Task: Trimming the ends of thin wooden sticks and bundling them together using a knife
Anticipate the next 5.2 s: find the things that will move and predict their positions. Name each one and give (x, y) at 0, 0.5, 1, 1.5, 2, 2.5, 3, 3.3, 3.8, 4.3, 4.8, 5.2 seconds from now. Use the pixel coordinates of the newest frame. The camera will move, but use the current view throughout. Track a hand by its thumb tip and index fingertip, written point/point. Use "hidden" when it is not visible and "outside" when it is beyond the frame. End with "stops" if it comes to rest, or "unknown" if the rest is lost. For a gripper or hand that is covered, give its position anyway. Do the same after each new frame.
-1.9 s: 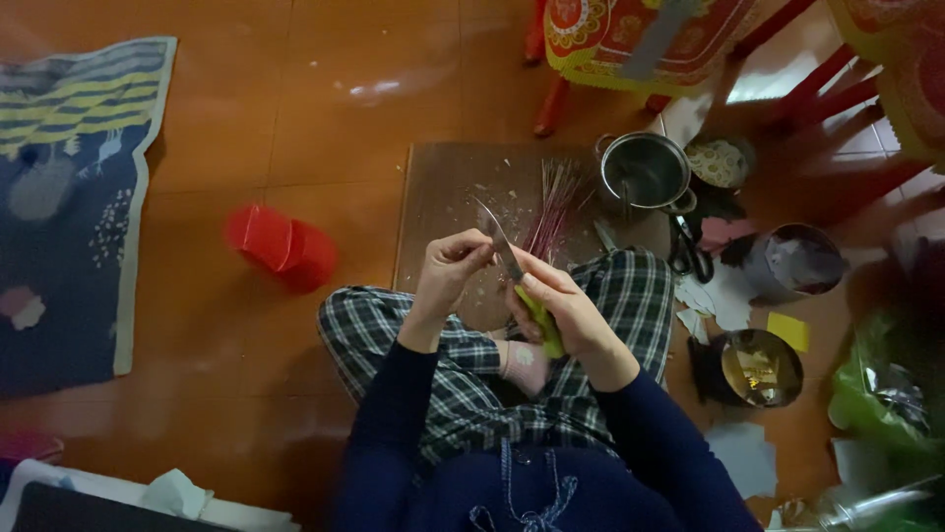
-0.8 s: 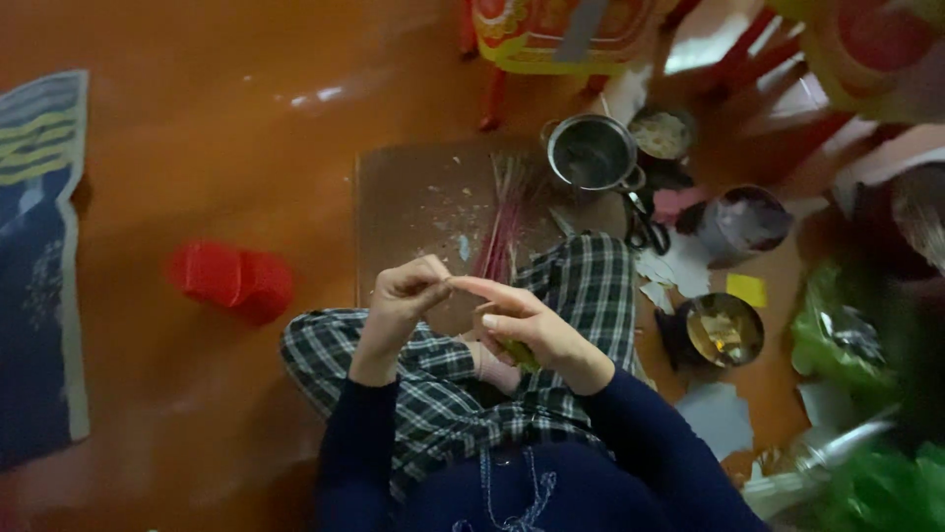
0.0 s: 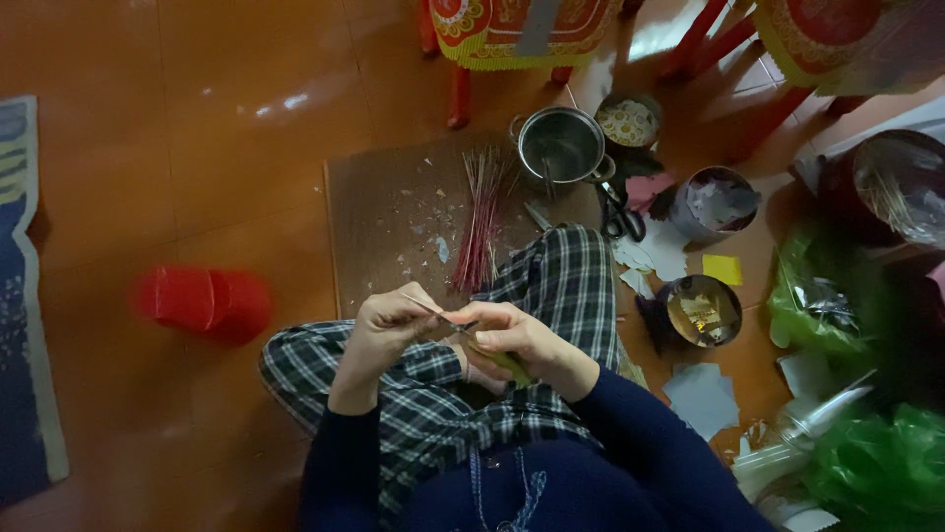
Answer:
knife with green handle: (472, 338) (462, 335) (456, 337) (448, 328) (447, 326) (449, 323) (447, 322) (440, 329) (454, 325) (451, 326) (442, 324) (443, 333)
single thin wooden stick: (446, 318) (440, 316) (435, 317) (444, 305) (453, 293) (457, 282) (456, 274) (455, 281) (467, 276) (477, 270) hidden hidden
left hand: (444, 321)/(438, 325) (439, 320)/(433, 326) (436, 324)/(431, 323) (430, 320)/(426, 325) (429, 318)/(424, 324) (431, 314)/(427, 321) (416, 316)/(423, 318) (420, 316)/(427, 318) (422, 319)/(430, 320) (425, 320)/(433, 319) (430, 298)/(432, 282) (437, 294)/(437, 287)
right hand: (478, 341)/(448, 318) (467, 329)/(437, 305) (459, 328)/(423, 307) (457, 317)/(424, 290) (455, 312)/(422, 287) (453, 308)/(423, 285) (454, 310)/(427, 318) (445, 319)/(419, 332) (458, 313)/(426, 318) (455, 317)/(412, 310) (434, 303)/(415, 300) (433, 305)/(420, 317)

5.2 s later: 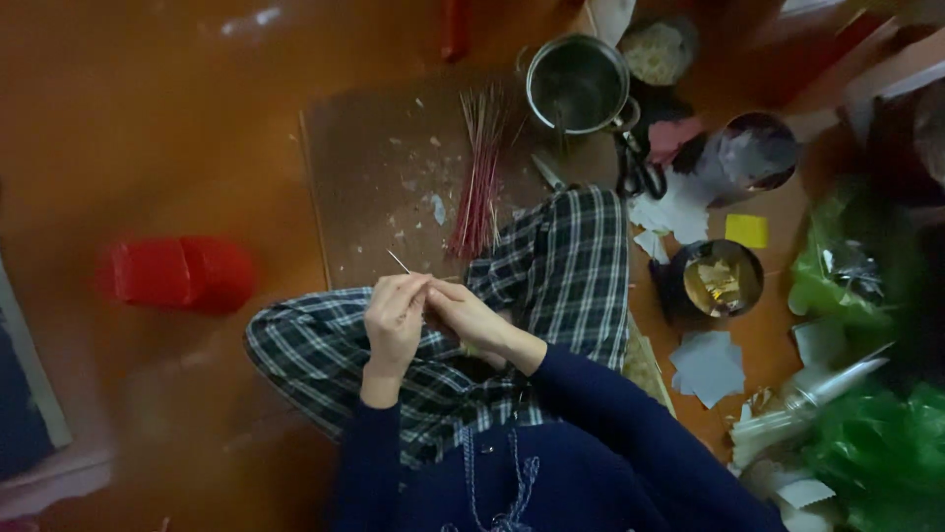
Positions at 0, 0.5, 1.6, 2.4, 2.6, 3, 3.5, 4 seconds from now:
knife with green handle: (437, 315) hidden hidden (734, 358) stops
bundle of thin red and tan sticks: (480, 177) (480, 177) (469, 171) (383, 243) (395, 242) (384, 242) (379, 254) (402, 262)
left hand: (428, 283)/(428, 277) (436, 167)/(434, 164) (471, 204)/(452, 182) (422, 254)/(416, 250) (420, 248)/(411, 243) (407, 242)/(408, 240) (397, 241)/(403, 242) (410, 252)/(418, 252)
right hand: (426, 287)/(411, 300) (553, 256)/(543, 237) (753, 313)/(810, 306) (413, 278)/(404, 236) (408, 277)/(415, 228) (410, 266)/(409, 219) (446, 240)/(443, 238) (420, 272)/(418, 257)

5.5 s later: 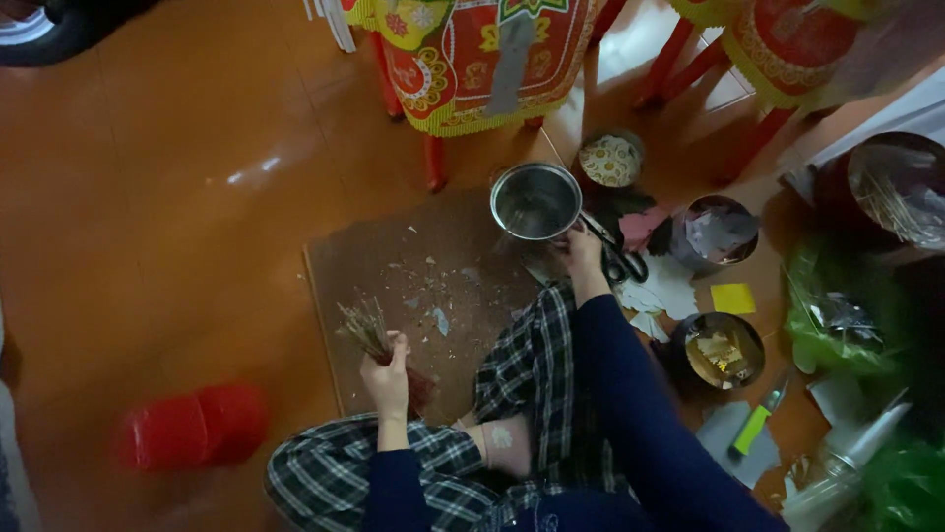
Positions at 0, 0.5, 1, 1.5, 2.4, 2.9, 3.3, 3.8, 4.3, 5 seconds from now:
steel pot with two handles: (536, 202) (474, 231) stops
bundle of thin red and tan sticks: (384, 352) (378, 337) (376, 353) (387, 366) (403, 356) (406, 354) (409, 347) (450, 291) (411, 321) (428, 360)
left hand: (399, 335)/(399, 336) (397, 338)/(394, 338) (381, 341)/(385, 327) (405, 363)/(397, 362) (415, 370)/(409, 365) (422, 351)/(416, 345) (406, 348)/(407, 351) (420, 326)/(411, 328) (435, 337)/(423, 326) (441, 371)/(443, 371)
right hand: (565, 226)/(566, 222) (507, 244)/(511, 240) (426, 382)/(417, 362) (426, 380)/(425, 378) (422, 374)/(426, 373) (423, 370)/(424, 364) (439, 347)/(434, 334) (459, 323)/(446, 321) (429, 359)/(427, 339) (445, 362)/(443, 371)

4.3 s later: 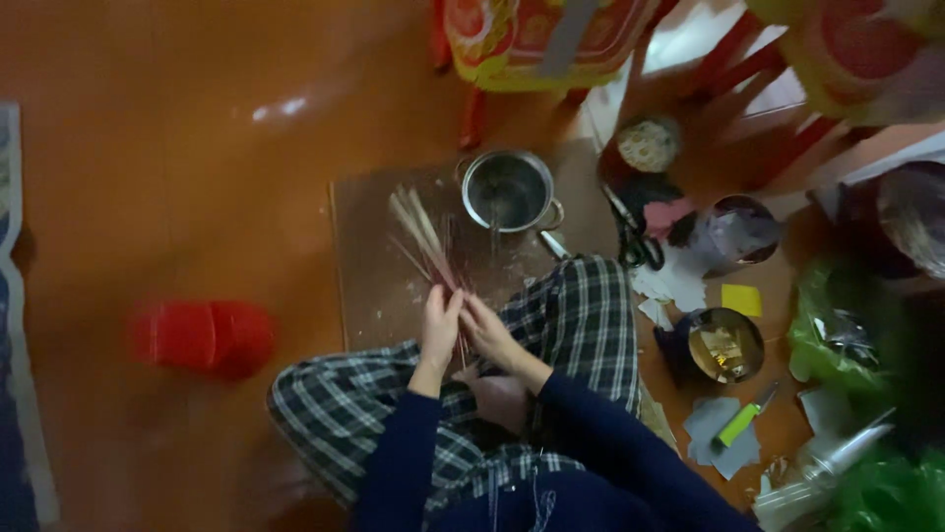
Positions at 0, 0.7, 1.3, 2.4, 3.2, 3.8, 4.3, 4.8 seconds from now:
bundle of thin red and tan sticks: (440, 270) (449, 313) (469, 310) (476, 300) (472, 290) (479, 302) (436, 292) (368, 283)
left hand: (463, 289)/(450, 278) (460, 325)/(462, 326) (473, 331)/(479, 329) (482, 305)/(491, 296) (466, 315)/(471, 302) (478, 316)/(483, 305) (440, 296)/(455, 298) (371, 283)/(388, 288)
right hand: (453, 309)/(453, 290) (466, 317)/(461, 326) (466, 319)/(481, 337) (463, 302)/(454, 282) (621, 251)/(618, 242) (551, 229)/(518, 207) (545, 225)/(539, 216) (550, 219)/(562, 206)

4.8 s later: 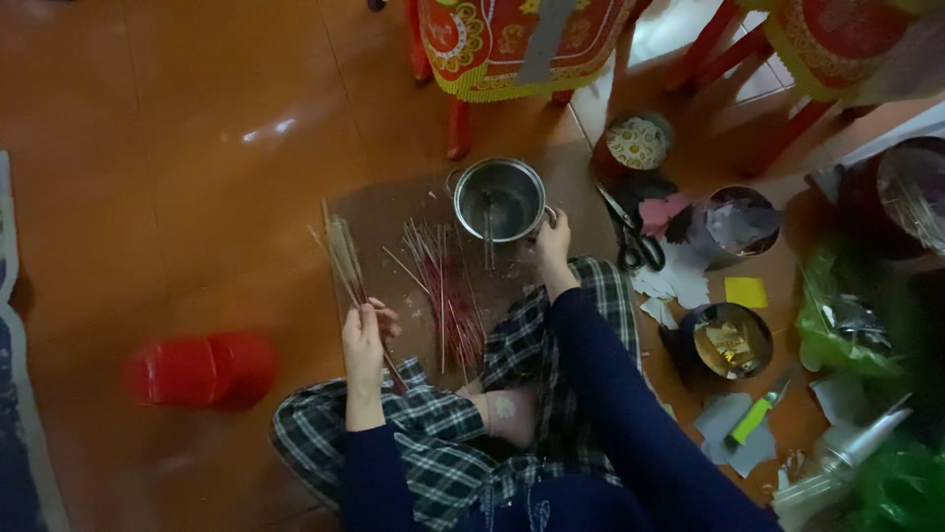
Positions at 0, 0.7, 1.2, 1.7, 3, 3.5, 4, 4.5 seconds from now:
steel pot with two handles: (499, 201) (472, 221) stops
bundle of thin red and tan sticks: (362, 303) (375, 287) (424, 301) (423, 305) (393, 274) (418, 257) (446, 257) (449, 260)
thin glue brush with white tip: (489, 233) (469, 258) (469, 258) hidden (520, 227) (497, 245) (513, 251) (511, 226)
left hand: (364, 303)/(383, 306) (385, 292)/(395, 288) (431, 313)/(436, 304) (422, 323)/(430, 313) (389, 297)/(396, 293) (412, 269)/(419, 274) (440, 260)/(438, 280) (443, 263)/(442, 284)
right hand: (545, 220)/(556, 207) (506, 245)/(506, 221) (432, 319)/(436, 315) (473, 294)/(472, 297) (498, 252)/(491, 240) (529, 281)/(518, 274) (533, 275)/(523, 263) (546, 263)/(537, 249)

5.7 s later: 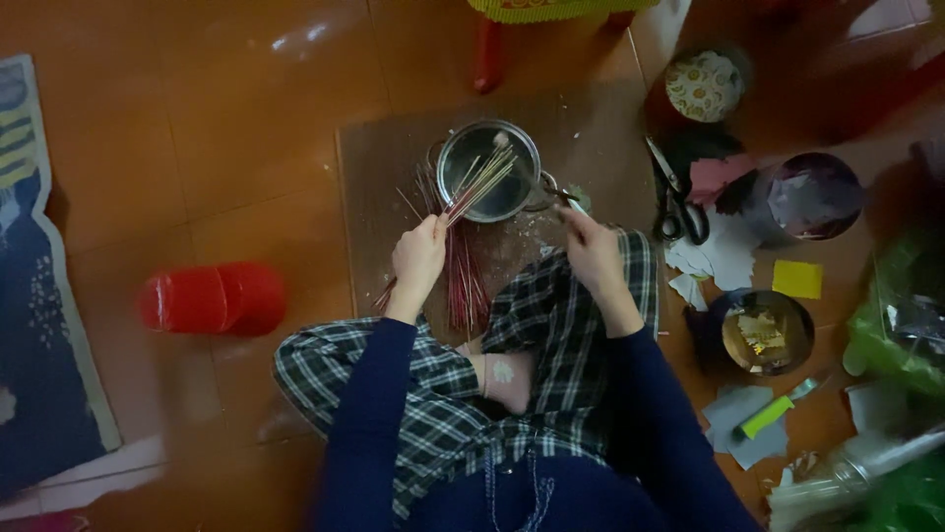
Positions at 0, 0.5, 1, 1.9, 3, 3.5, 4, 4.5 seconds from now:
thin glue brush with white tip: (534, 177) (520, 208) (537, 156) (515, 178) (528, 172) (527, 176) (529, 173) (519, 178)
left hand: (446, 216)/(443, 241) (444, 212)/(445, 238) (452, 230)/(452, 254) (445, 233)/(442, 260) stops
right hand: (569, 233)/(557, 211) (567, 245)/(551, 225) (561, 203)/(556, 176) (545, 218)/(537, 195) (553, 218)/(547, 192) (556, 218)/(548, 194) (552, 221)/(548, 194) (552, 228)/(545, 204)

